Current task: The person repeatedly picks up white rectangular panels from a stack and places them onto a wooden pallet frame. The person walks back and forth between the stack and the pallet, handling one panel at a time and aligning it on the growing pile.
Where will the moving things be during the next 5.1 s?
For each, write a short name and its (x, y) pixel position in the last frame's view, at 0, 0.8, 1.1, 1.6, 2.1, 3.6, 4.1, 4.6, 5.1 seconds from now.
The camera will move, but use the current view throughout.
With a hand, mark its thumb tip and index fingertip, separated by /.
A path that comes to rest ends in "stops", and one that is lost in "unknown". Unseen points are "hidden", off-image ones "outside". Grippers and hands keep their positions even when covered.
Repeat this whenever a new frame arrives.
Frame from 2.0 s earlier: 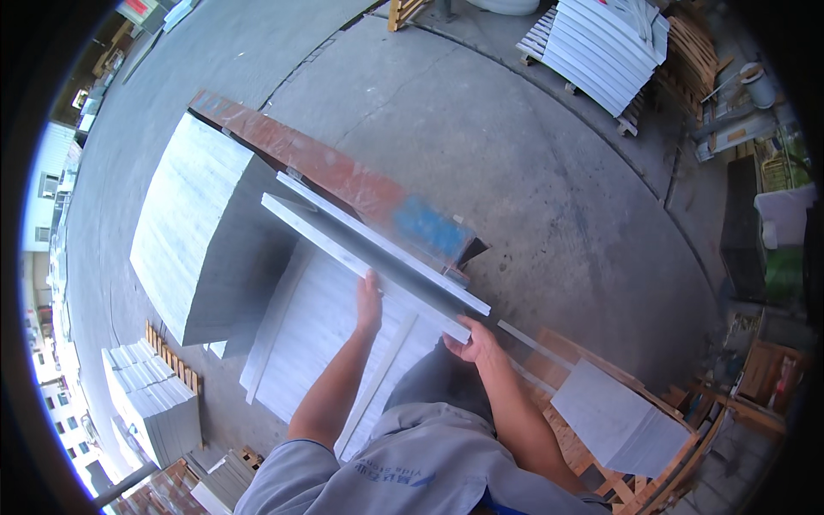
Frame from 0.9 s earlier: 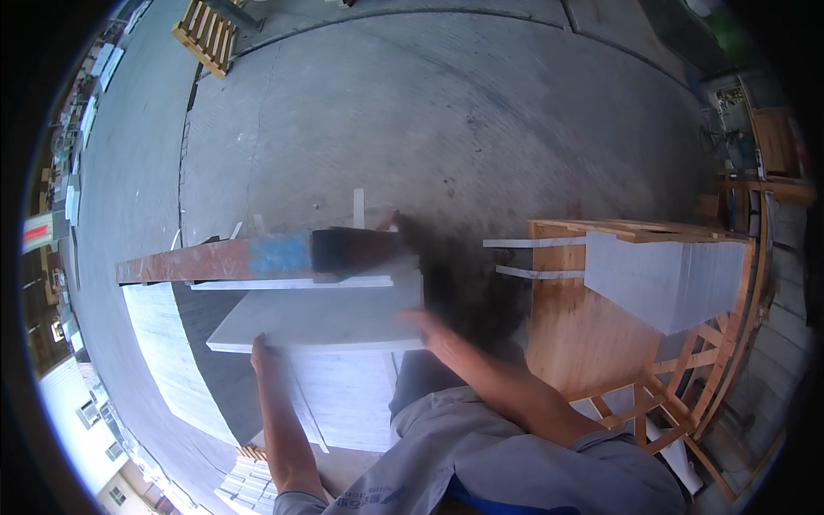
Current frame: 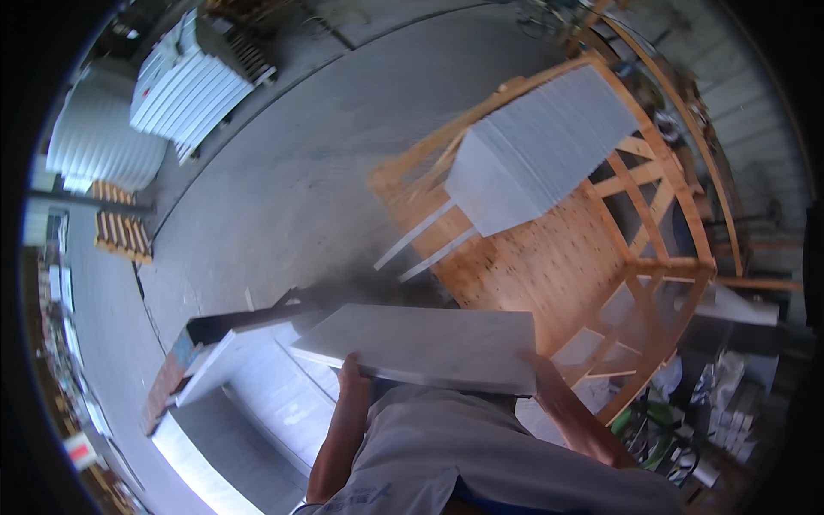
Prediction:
white marble panel: (425, 348) (479, 304) (465, 298) (443, 253) (447, 257) (450, 242) (462, 214) (463, 205) (466, 208)
left hand: (355, 354)/(356, 351) (451, 265)/(449, 266) (438, 270)/(436, 271) (404, 236)/(407, 244) (403, 234)/(402, 241) (413, 221)/(408, 226) (425, 194)/(421, 195) (435, 181)/(431, 183) (432, 181)/(426, 180)
right hand: (520, 352)/(510, 354) (509, 356)/(510, 356) (475, 341)/(481, 342) (480, 296)/(471, 293) (477, 295)/(471, 298) (483, 281)/(473, 283) (491, 261)/(485, 260) (498, 246)/(491, 246) (498, 243)/(491, 243)

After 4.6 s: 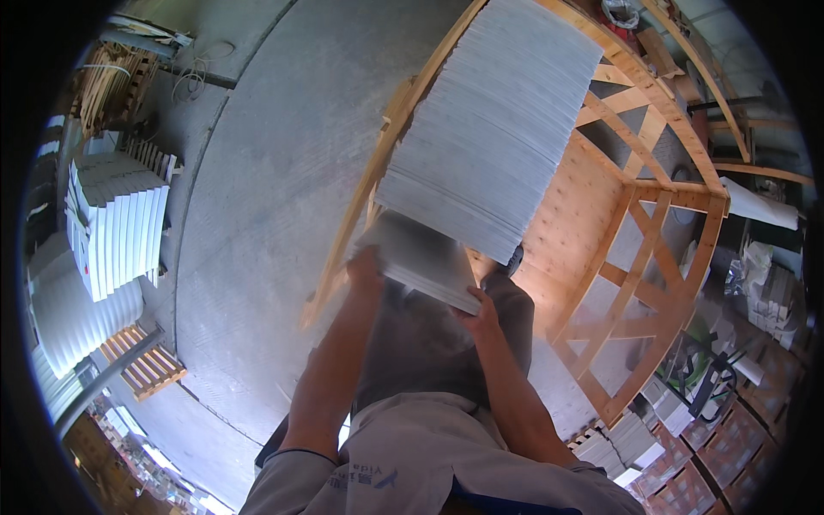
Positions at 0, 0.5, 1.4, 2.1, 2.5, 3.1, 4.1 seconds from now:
white marble panel: (416, 263) (419, 262) (425, 234) (474, 262) stops
left hand: (374, 248)/(372, 247) (371, 247)/(365, 242) (411, 236)/(400, 225) (456, 257)/(486, 227) (444, 257)/(476, 226) (452, 257)/(485, 226) (457, 260)/(488, 230)
right hand: (472, 287)/(464, 284) (470, 285)/(463, 282) (530, 349)/(515, 343) (438, 394)/(434, 393) (442, 410)/(437, 410) (423, 401)/(418, 400) (432, 408)/(427, 407)

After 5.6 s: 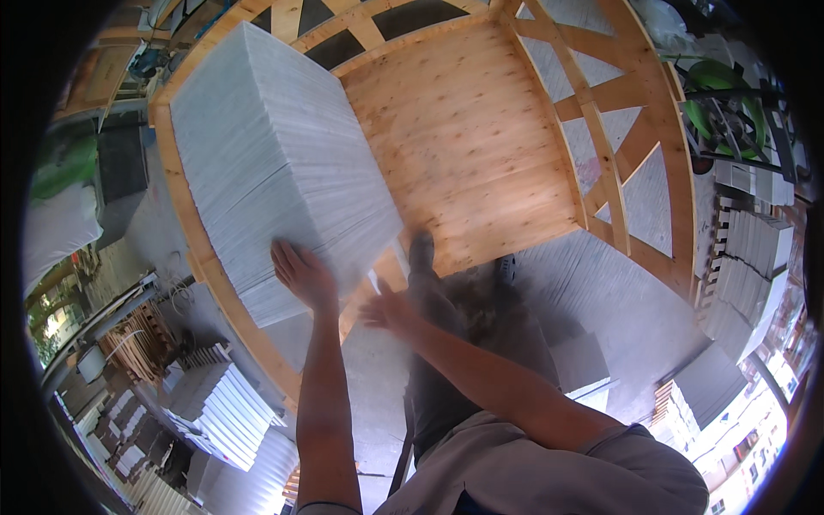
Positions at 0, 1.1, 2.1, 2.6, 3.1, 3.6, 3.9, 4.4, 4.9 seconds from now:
right hand: (382, 279)/(368, 300) (356, 248)/(355, 244) (348, 228)/(353, 232) (339, 226)/(342, 229) (460, 291)/(458, 302) (458, 332)/(456, 340) (467, 327)/(466, 334) (493, 321)/(493, 326) (518, 322)/(521, 326)

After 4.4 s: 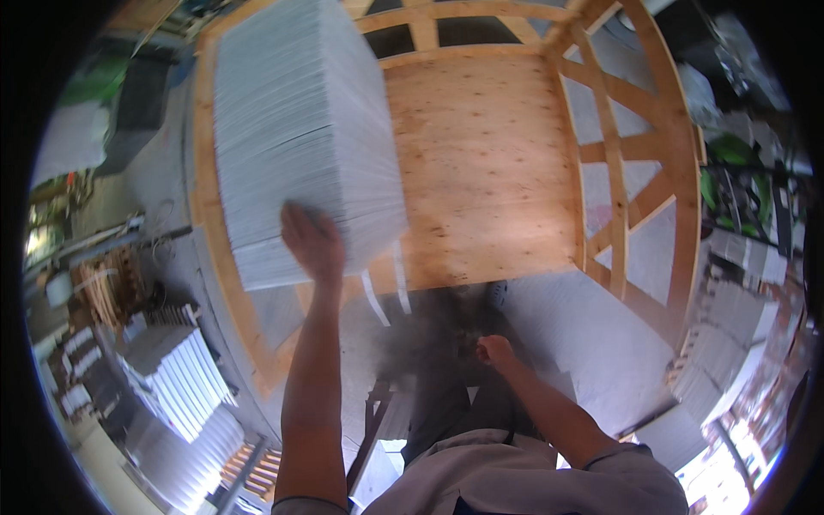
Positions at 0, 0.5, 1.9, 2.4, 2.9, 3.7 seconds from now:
white marble panel: hidden hidden (382, 487) (382, 487) (387, 492) (399, 490)
left hand: (324, 216)/(295, 206) (326, 214)/(298, 205) (468, 441)/(472, 438) (421, 470)/(426, 463) (376, 500)/(383, 490) (398, 502)/(401, 495)
right hand: (481, 338)/(481, 344) (505, 344)/(507, 349) (483, 336)/(486, 338) (387, 424)/(395, 421) (350, 482)/(349, 471) (375, 457)/(383, 456)

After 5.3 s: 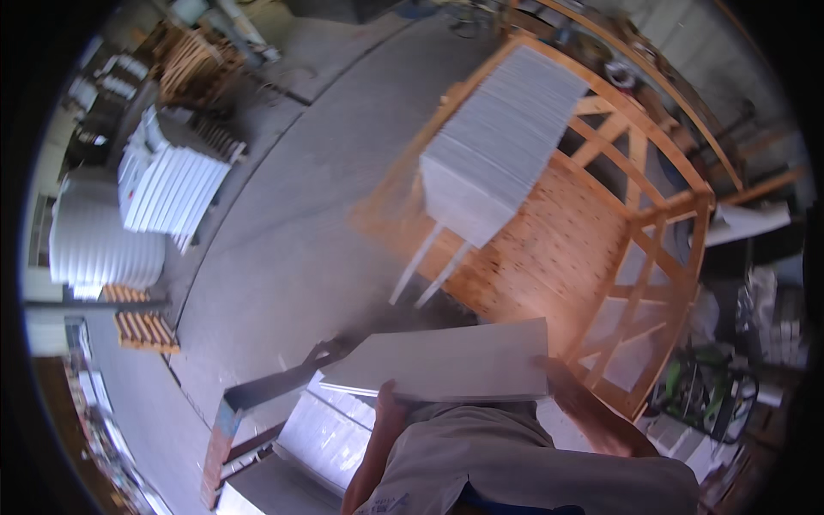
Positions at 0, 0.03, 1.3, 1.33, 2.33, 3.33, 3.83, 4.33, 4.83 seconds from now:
white marble panel: (444, 362) (449, 359) (460, 307) (458, 305) (445, 297) (439, 249) (438, 250) (435, 212) (450, 208)
left hand: (404, 399)/(393, 384) (408, 394)/(398, 377) (417, 306)/(418, 309) (413, 300)/(415, 303) (418, 285)/(418, 288) (416, 225)/(416, 222) (415, 222)/(414, 217) (433, 168)/(432, 176) (485, 168)/(477, 155)
right hand: (536, 367)/(528, 369) (539, 366)/(532, 367) (487, 315)/(486, 314) (490, 313)/(488, 313) (489, 311)/(485, 312) (480, 259)/(476, 260) (479, 255)/(475, 256) (481, 276)/(472, 275) (477, 353)/(469, 352)

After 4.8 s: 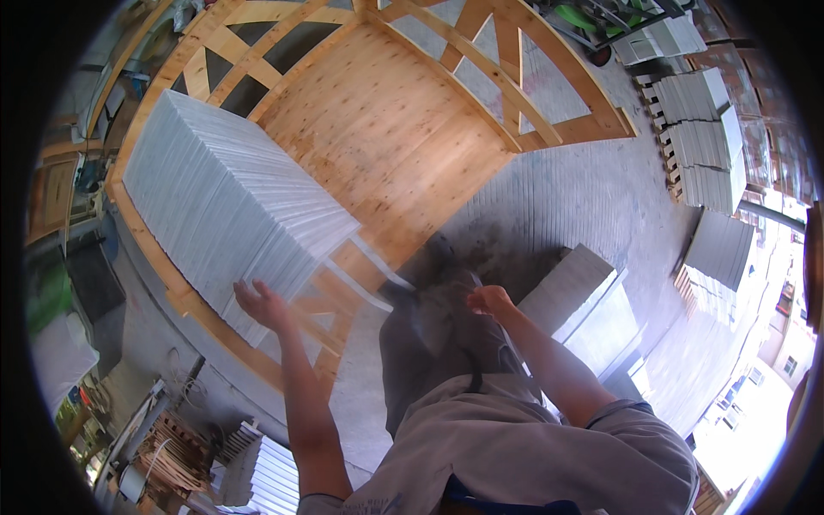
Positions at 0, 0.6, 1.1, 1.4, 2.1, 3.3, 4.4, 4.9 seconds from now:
white marble panel: (306, 281) (321, 270) stops
long white foam strip: hidden hidden hidden hidden (582, 391) (582, 391) (573, 392) (543, 377)
left hand: (257, 282)/(243, 283) (262, 271)/(244, 272) (277, 281)/(256, 287) (415, 363)/(412, 360) (554, 343)/(555, 336) (590, 344)/(590, 338) (589, 370)/(586, 372) (558, 343)/(560, 349)
right hand: (476, 288)/(471, 293) (475, 270)/(472, 274) (509, 279)/(508, 283) (529, 278)/(529, 274) (425, 286)/(427, 283) (484, 494)/(474, 507) stops

